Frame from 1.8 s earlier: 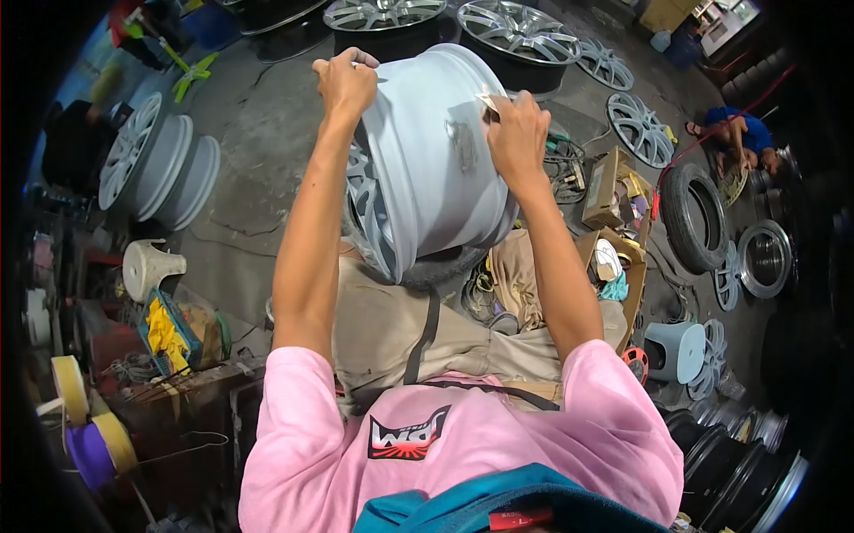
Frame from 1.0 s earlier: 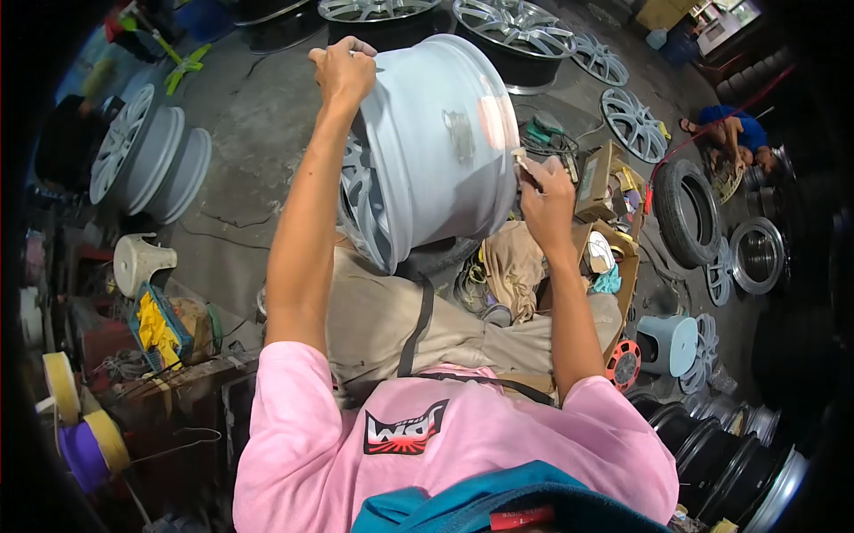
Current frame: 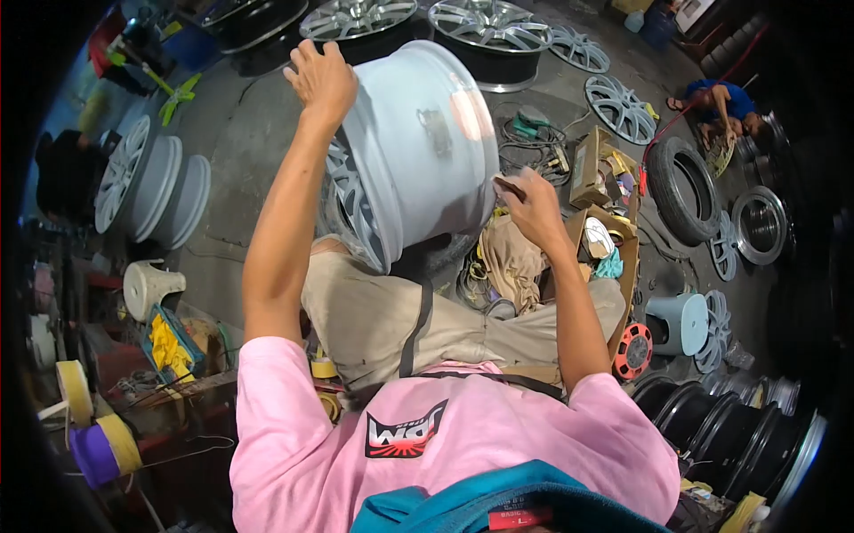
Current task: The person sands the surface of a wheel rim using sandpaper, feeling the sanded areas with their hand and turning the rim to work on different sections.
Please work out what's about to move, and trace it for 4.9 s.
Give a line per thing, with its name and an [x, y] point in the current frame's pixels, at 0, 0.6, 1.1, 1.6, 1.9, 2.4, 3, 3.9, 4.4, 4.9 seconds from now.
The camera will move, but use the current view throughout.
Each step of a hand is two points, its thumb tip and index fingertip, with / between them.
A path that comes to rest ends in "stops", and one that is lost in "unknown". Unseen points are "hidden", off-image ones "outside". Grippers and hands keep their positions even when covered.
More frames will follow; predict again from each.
folded cream-backed sandpaper: [507, 187] [543, 216] [540, 215] [483, 164] [465, 154] [453, 140] [456, 140] [456, 143] [465, 136] [456, 105]
left hand: [340, 63]/[330, 54] [483, 170]/[480, 117] [497, 223]/[495, 175] [431, 65]/[410, 80] [380, 50]/[361, 83] [372, 53]/[352, 82] [376, 55]/[358, 82] [376, 58]/[359, 85] [377, 58]/[362, 84] [371, 58]/[355, 86]
right hand: [506, 190]/[503, 183] [541, 217]/[541, 214] [533, 217]/[539, 206] [483, 171]/[484, 144] [480, 166]/[467, 133] [472, 159]/[459, 118] [475, 161]/[459, 117] [472, 156]/[462, 120] [483, 155]/[467, 116] [473, 122]/[457, 91]

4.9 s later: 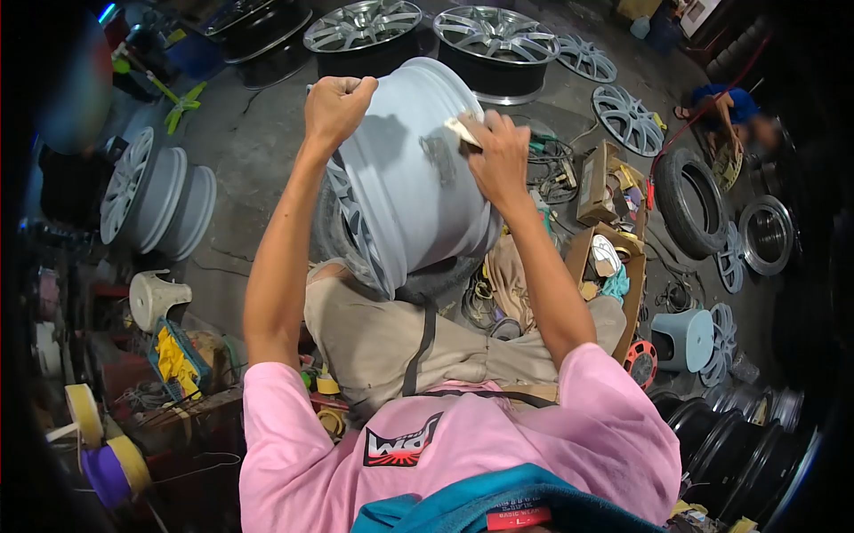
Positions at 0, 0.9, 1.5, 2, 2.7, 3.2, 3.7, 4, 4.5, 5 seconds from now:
grey primed wheel rim: [406, 173] [408, 172] [410, 174] [406, 178] [401, 176] [407, 181] [415, 185] [421, 180] [424, 186] [408, 187]
folded cream-backed sandpaper: [460, 131] [473, 161] [463, 118] [506, 183] [491, 164] [494, 165] [551, 239] [556, 236] [557, 237] [521, 249]
left hand: [370, 82]/[355, 112] [374, 82]/[358, 111] [373, 83]/[362, 110] [373, 85]/[357, 110] [375, 83]/[357, 110] [377, 84]/[362, 102] [455, 116]/[446, 82] [483, 257]/[490, 211] [501, 266]/[496, 211] [508, 250]/[501, 240]
right hand: [478, 149]/[462, 116] [485, 178]/[474, 146] [474, 133]/[467, 113] [503, 188]/[505, 175] [488, 161]/[492, 156] [489, 171]/[496, 167] [544, 236]/[550, 232] [547, 236]/[554, 233] [550, 237]/[557, 235] [521, 237]/[512, 247]

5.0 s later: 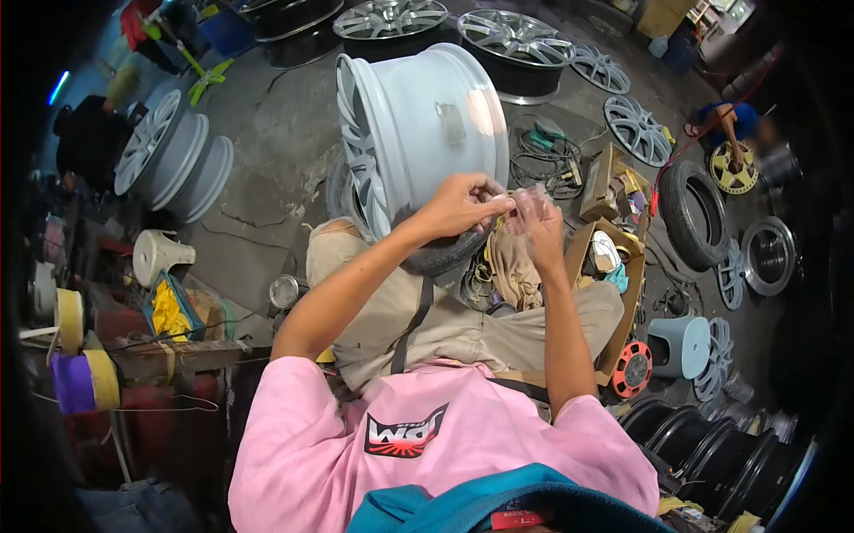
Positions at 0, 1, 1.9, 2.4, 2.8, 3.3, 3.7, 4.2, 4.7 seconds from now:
grey primed wheel rim: [420, 140] [399, 145] [398, 140] [397, 139] [394, 144] [394, 146] [390, 147] [404, 140] [426, 131]
folded cream-backed sandpaper: [520, 204] [303, 294] [316, 314] [315, 314] hidden hidden hidden hidden hidden
left hand: [508, 204]/[502, 198] [299, 297]/[300, 301] [333, 325]/[326, 322] [318, 327]/[322, 330] [306, 318]/[309, 316] [348, 328]/[338, 330] [317, 320]/[314, 323] [334, 330]/[324, 332] [309, 323]/[310, 327]
right hand: [521, 193]/[512, 203] [474, 77]/[491, 87] [504, 154]/[504, 158] [499, 153]/[497, 158] [498, 156]/[497, 164] [501, 156]/[500, 163] [497, 155]/[497, 161] [504, 159]/[505, 163] [516, 184]/[522, 182]

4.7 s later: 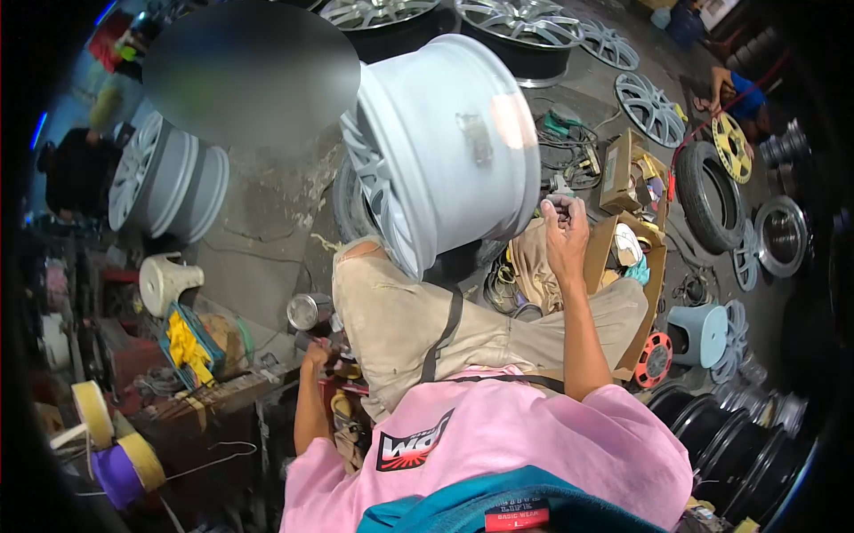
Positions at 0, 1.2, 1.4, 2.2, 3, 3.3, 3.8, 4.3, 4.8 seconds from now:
worn whitish-brown sandpaper piece: hidden [560, 233] [565, 239] [566, 239] [576, 252] [572, 248] [552, 251] [549, 252] [554, 240]
left hand: [332, 342]/[334, 346] [547, 224]/[542, 209] [553, 228]/[546, 214] [539, 227]/[538, 217] [567, 245]/[564, 237] [552, 240]/[547, 230] [549, 242]/[542, 228] [549, 244]/[541, 228] [537, 238]/[531, 235]
right hand: [549, 203]/[554, 199] [582, 239]/[572, 238] [587, 246]/[577, 250] [589, 246]/[579, 246] [581, 259]/[578, 246] [563, 263]/[563, 237] [545, 275]/[558, 247] [550, 273]/[556, 261] [595, 267]/[603, 250]

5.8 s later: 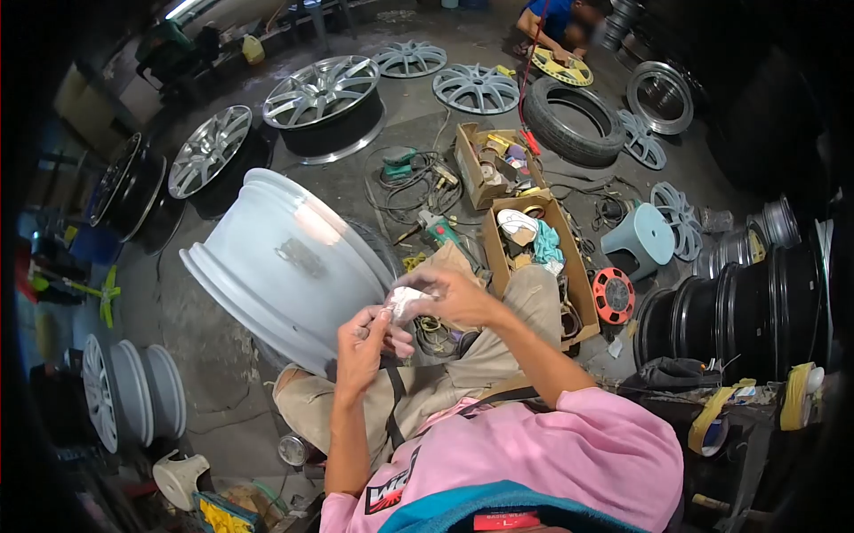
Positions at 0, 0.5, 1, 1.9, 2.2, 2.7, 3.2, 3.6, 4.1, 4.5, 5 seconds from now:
worn whitish-brown sandpaper piece: [406, 302] [417, 284] [350, 271] [314, 240] [310, 239] [303, 233] [326, 247] [329, 257] [301, 234] [300, 234] [315, 247]
left hand: [384, 311]/[397, 317] [326, 248]/[333, 248] [305, 171]/[288, 186] [298, 160]/[288, 182] [301, 159]/[287, 179] [295, 167]/[286, 172] [298, 160]/[282, 178] [301, 160]/[285, 178] stops
right hand: [412, 305]/[405, 286] [408, 291]/[399, 279] [352, 278]/[347, 267] [334, 259]/[311, 242] [331, 257]/[308, 242] [327, 253]/[309, 234] [341, 261]/[324, 240] [344, 266]/[322, 250] [323, 251]/[301, 237] [320, 250]/[298, 233] [327, 254]/[306, 239]

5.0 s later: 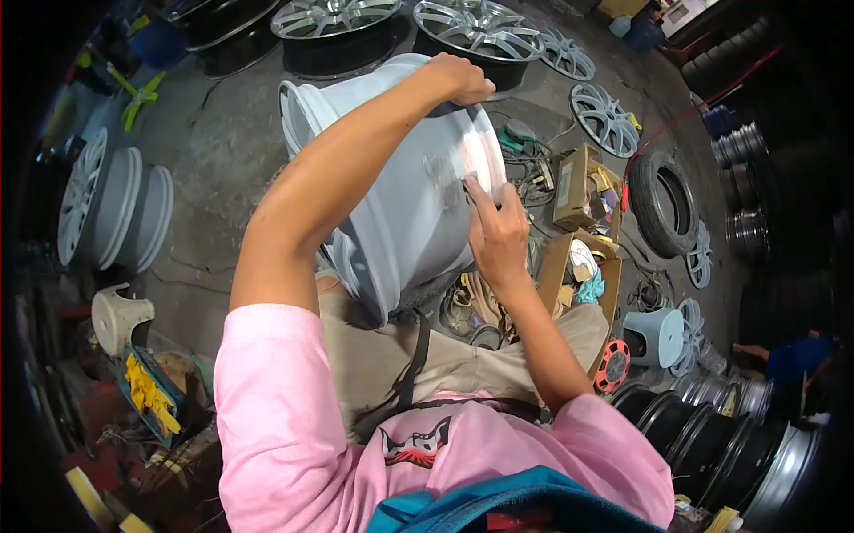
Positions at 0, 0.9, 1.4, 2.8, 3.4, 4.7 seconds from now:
worn whitish-brown sandpaper piece: [470, 183] [464, 118] [465, 147] [495, 242] [488, 165] [516, 188]
right hand: [474, 197]/[469, 169] [459, 143]/[460, 125] [459, 160]/[460, 145] [502, 240]/[499, 227] [493, 184]/[491, 159] [521, 189]/[519, 197]

